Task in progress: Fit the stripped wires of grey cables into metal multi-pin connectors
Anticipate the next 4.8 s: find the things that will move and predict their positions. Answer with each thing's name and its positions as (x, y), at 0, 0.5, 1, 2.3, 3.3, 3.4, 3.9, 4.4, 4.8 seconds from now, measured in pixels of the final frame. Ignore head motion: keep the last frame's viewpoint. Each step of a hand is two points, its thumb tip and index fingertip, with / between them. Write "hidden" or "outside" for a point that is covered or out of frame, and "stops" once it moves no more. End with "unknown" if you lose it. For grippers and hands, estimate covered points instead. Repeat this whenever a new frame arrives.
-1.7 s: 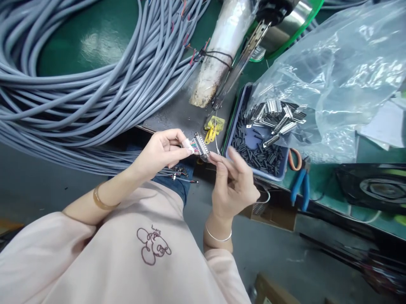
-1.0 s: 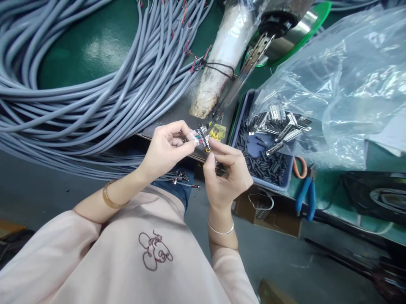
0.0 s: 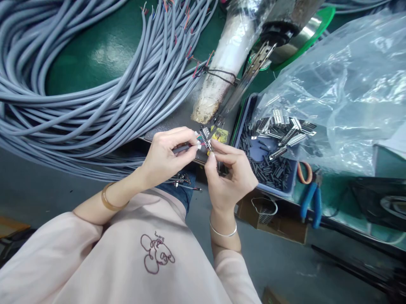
metal multi-pin connector: (206, 139) (206, 136) (206, 154) (227, 196) (201, 178) (201, 180) (199, 185) (201, 173) (204, 172)
grey cable with stripped wires: (192, 144) (190, 142) (190, 158) (199, 187) (192, 170) (191, 171) (191, 175) (189, 174) (190, 179)
thin solder wire: hidden hidden hidden hidden (244, 112) (245, 126) (219, 154) (216, 152) (215, 146)
left hand: (196, 148)/(197, 154) (195, 146)/(197, 153) (198, 162)/(195, 164) (220, 205)/(200, 180) (202, 175)/(194, 172) (201, 177)/(194, 174) (200, 182)/(196, 180) (200, 191)/(198, 170) (200, 189)/(193, 183)
right hand: (209, 154)/(208, 159) (207, 150)/(207, 155) (214, 161)/(214, 162) unknown

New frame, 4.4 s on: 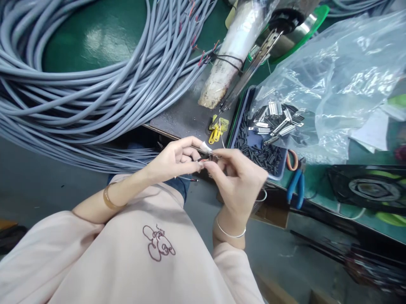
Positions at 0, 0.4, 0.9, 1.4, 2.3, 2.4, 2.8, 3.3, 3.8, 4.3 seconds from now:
metal multi-pin connector: (207, 155) (210, 154) (210, 142) (207, 131) (211, 119) (211, 119) (211, 122) (209, 124) (213, 119) (209, 124)
grey cable with stripped wires: (195, 157) (198, 160) (197, 145) (195, 134) (199, 124) (199, 124) (199, 126) (198, 126) (201, 123) (197, 128)
thin solder wire: (221, 135) (221, 130) (224, 136) (223, 123) hidden hidden hidden hidden hidden hidden
left hand: (207, 171)/(203, 154) (208, 169)/(200, 164) (206, 153)/(196, 150) (205, 140)/(195, 139) (206, 130)/(200, 127) (206, 130)/(200, 127) (206, 134)/(198, 130) (208, 134)/(197, 130) (211, 130)/(199, 125) (205, 137)/(197, 131)
right hand: (206, 157)/(210, 160) (214, 158)/(210, 150) (239, 158)/(245, 154) (214, 147)/(217, 153) (216, 132)/(216, 133) (216, 132)/(216, 132) (215, 135)/(215, 135) (224, 142)/(228, 141) (217, 132)/(217, 133) (214, 136)/(213, 143)

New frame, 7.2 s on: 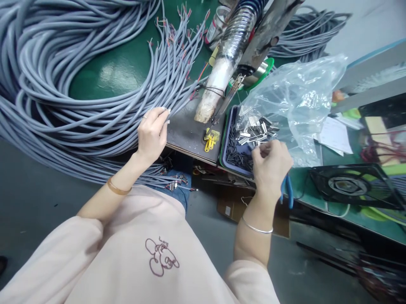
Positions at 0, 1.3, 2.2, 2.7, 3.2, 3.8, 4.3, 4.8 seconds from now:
metal multi-pin connector: hidden (257, 151) (218, 149) (213, 148) stops
grey cable with stripped wires: (166, 119) (198, 152) (199, 157) stops
left hand: (165, 119)/(170, 111) (209, 157)/(199, 157) (210, 162)/(202, 157) (208, 167)/(204, 160) (207, 165)/(203, 159) (207, 161)/(199, 159) (207, 166)/(199, 161) (206, 163)/(204, 160)
right hand: (257, 150)/(258, 152) (262, 156)/(265, 162) (215, 159)/(215, 158) (210, 158)/(209, 158) (208, 159)/(208, 158) (210, 160)/(210, 159) (207, 162)/(209, 161) (208, 161)/(207, 162)

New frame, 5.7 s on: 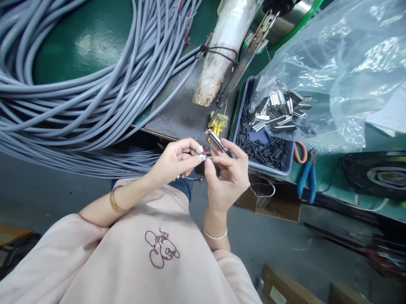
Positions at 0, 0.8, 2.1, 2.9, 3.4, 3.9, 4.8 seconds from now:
metal multi-pin connector: (216, 141) (238, 146) (213, 129) (212, 127) (212, 124) (211, 129) (209, 138)
grey cable with stripped wires: (198, 155) (190, 146) (193, 128) (193, 127) (193, 125) (194, 131) (190, 136)
left hand: (210, 161)/(198, 156) (202, 152)/(190, 148) (204, 131)/(191, 130) (206, 129)/(190, 129) (207, 126)/(192, 127) (206, 133)/(194, 129) (199, 138)/(191, 141)
right hand: (206, 159)/(206, 159) (242, 162)/(240, 158) (213, 143)/(214, 147) (213, 142)/(214, 148) (211, 139)/(212, 143) (210, 142)/(213, 146) (213, 145)/(214, 151)

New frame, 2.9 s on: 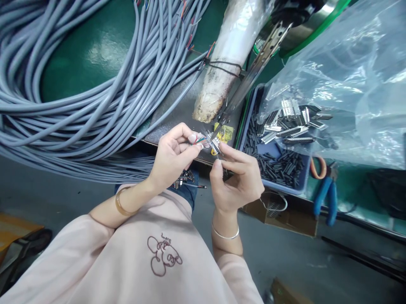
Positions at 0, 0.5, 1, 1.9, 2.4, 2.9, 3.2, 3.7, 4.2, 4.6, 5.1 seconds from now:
metal multi-pin connector: (213, 143) (213, 141) (213, 145) (209, 155) (211, 154) (210, 152) (208, 148) (210, 143) (211, 151) (210, 156) (211, 146)
grey cable with stripped wires: (193, 143) (192, 142) (194, 147) (189, 153) (191, 155) (193, 155) (193, 153) (193, 147) (197, 156) (193, 157) (195, 148)
left hand: (206, 146)/(190, 145) (207, 143)/(191, 144) (207, 150)/(194, 145) (199, 156)/(190, 157) (207, 162)/(191, 157) (207, 164)/(194, 157) (205, 156)/(190, 155) (207, 149)/(191, 148) (219, 162)/(197, 156) (207, 162)/(191, 159) (208, 151)/(191, 150)
right hand: (214, 159)/(215, 166) (212, 155)/(213, 161) (211, 158)/(214, 164) (214, 162)/(216, 168) (217, 161)/(219, 168) (216, 161)/(218, 167) (211, 162)/(213, 165) (211, 158)/(212, 161) (221, 163)/(226, 169) (264, 168)/(267, 177) (211, 160)/(213, 164)

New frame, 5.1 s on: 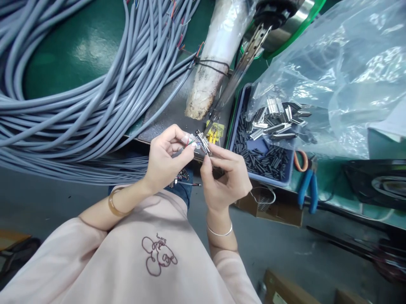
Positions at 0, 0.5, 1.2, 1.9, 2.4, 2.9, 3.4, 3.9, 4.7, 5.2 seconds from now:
metal multi-pin connector: (204, 143) (205, 136) (203, 148) (201, 144) (203, 137) (204, 134) (203, 143) (207, 161) (193, 166) (192, 164)
grey cable with stripped wires: (188, 145) (187, 140) (188, 150) (186, 148) (188, 142) (188, 141) (188, 146) (189, 159) (175, 164) (173, 164)
thin solder wire: hidden hidden hidden hidden hidden hidden hidden (232, 135) (239, 146) (216, 147)
left hand: (201, 147)/(184, 147) (206, 138)/(185, 141) (205, 153)/(189, 152) (196, 150)/(187, 148) (199, 144)/(188, 146) (206, 141)/(189, 143) (199, 149)/(189, 149) (197, 172)/(198, 164) (174, 172)/(174, 169) (173, 173)/(171, 170)
right hand: (204, 157)/(205, 161) (205, 150)/(206, 153) (210, 156)/(211, 162) (203, 158)/(204, 162) (205, 150)/(206, 156) (204, 146)/(205, 150) (203, 153)/(203, 160) (232, 169)/(231, 162) (258, 197)/(308, 207) (195, 178)/(193, 185)

